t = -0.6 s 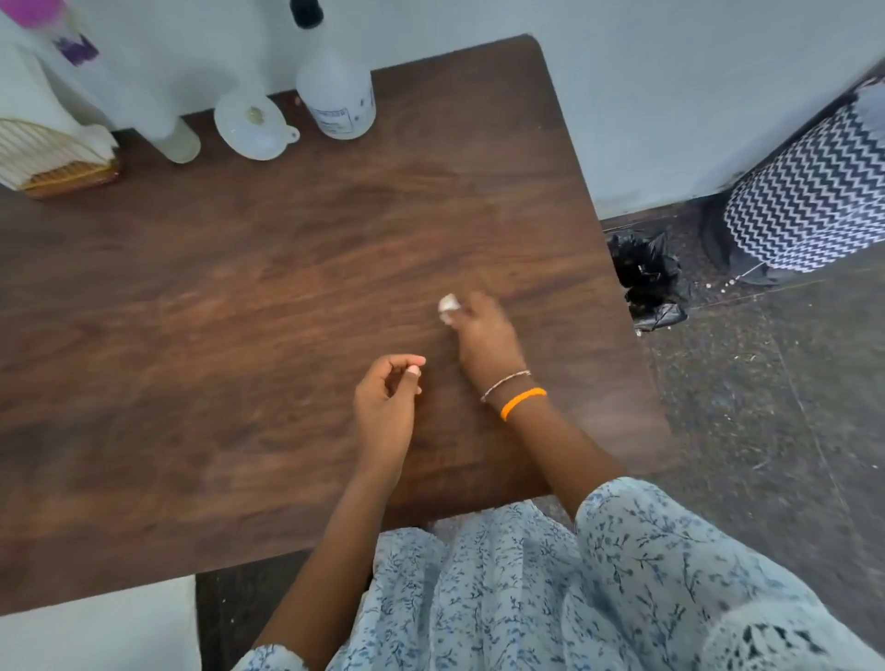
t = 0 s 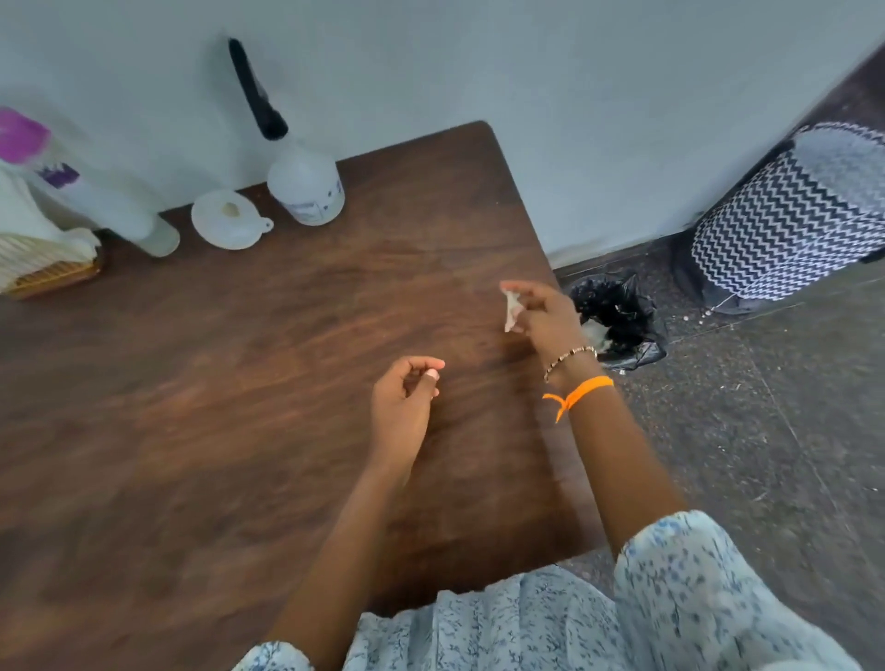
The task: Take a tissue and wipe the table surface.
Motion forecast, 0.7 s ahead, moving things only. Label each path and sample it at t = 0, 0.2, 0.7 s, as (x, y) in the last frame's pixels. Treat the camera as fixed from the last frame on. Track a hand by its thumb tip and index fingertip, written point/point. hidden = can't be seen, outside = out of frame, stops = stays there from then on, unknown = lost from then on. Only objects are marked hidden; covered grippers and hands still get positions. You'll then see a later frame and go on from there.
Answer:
crumpled white tissue: (513, 310) (529, 313) (655, 294)
left hand: (430, 373)/(444, 367) (483, 332)/(496, 321) (623, 276)/(636, 271)
right hand: (521, 313)/(503, 288) (534, 318)/(521, 299) (658, 300)/(654, 283)

